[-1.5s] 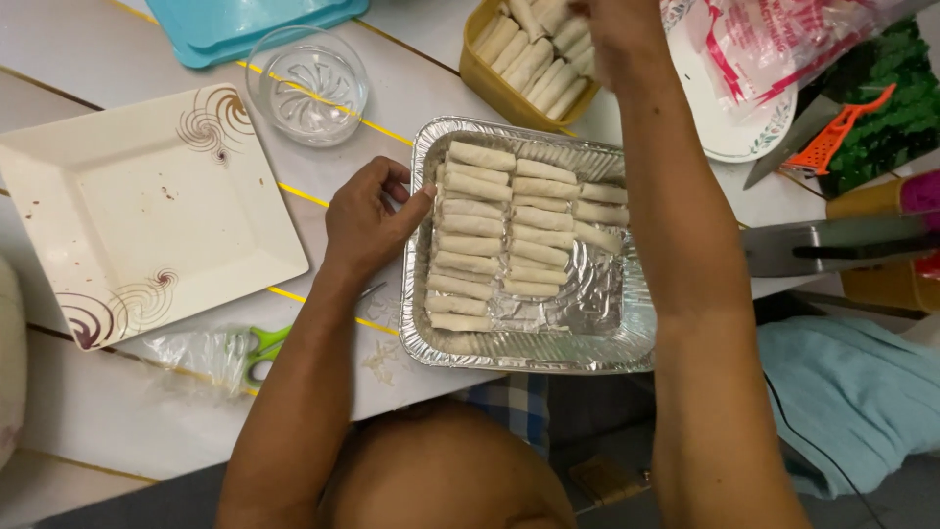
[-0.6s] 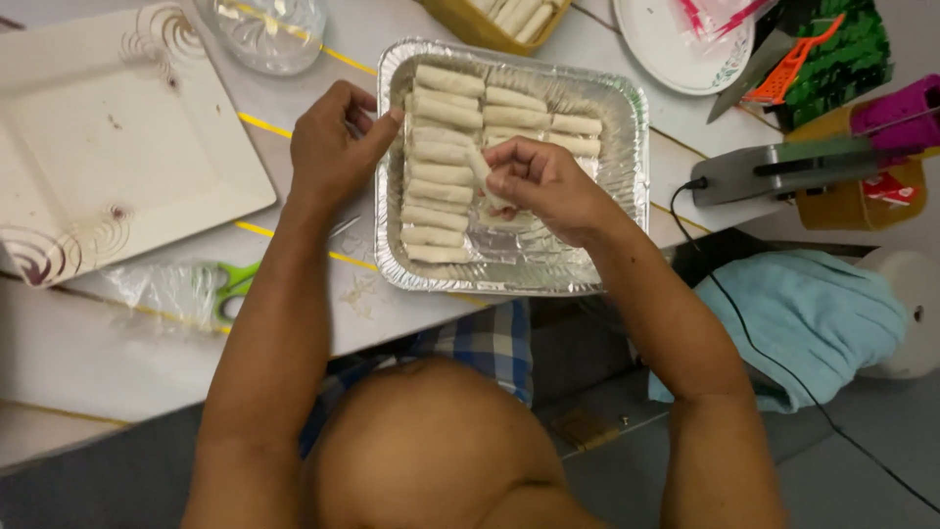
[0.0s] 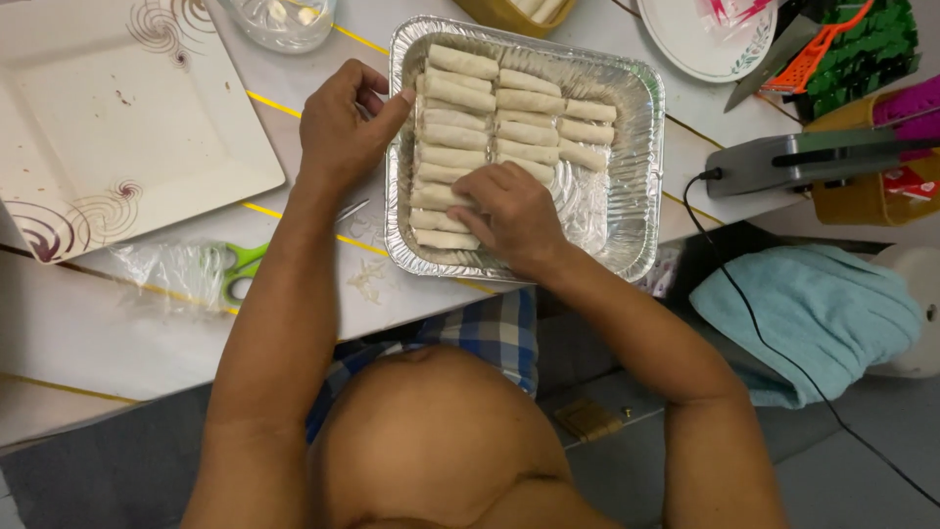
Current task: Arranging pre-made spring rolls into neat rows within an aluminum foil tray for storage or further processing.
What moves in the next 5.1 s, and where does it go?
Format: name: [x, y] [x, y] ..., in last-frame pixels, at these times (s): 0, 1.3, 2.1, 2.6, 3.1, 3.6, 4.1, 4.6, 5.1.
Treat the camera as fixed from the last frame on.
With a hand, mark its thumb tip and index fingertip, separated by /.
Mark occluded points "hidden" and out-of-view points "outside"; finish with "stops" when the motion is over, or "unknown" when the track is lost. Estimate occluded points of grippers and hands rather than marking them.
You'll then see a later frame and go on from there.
pale spring roll: hidden hidden [556, 167] [592, 124] stops
right hand: [447, 208]/[459, 195] [453, 202]/[469, 191] [552, 176]/[551, 159] [602, 128]/[608, 116] [610, 128]/[637, 79] [621, 141]/[633, 111] [610, 130]/[616, 116] [664, 96]/[674, 69] [582, 167]/[605, 104]

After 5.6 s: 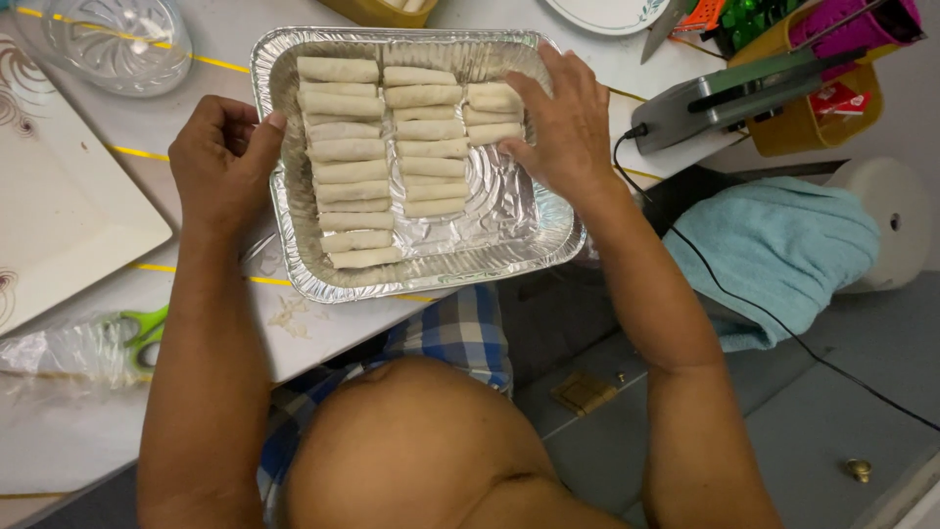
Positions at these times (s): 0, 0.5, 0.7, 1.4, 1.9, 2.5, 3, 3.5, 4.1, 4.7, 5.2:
pale spring roll: hidden hidden hidden hidden hidden outside [486, 139] [495, 147] stops
right hand: [503, 146]/[507, 74] [488, 140]/[494, 77] [498, 105]/[499, 47] unknown

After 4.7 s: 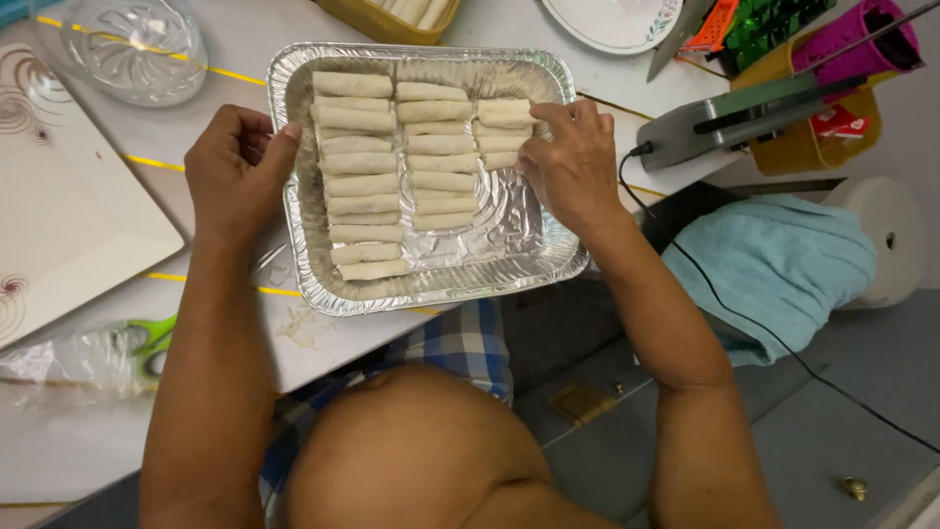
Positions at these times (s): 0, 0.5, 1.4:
right hand: [518, 161]/[528, 153] [514, 90]/[516, 64] outside

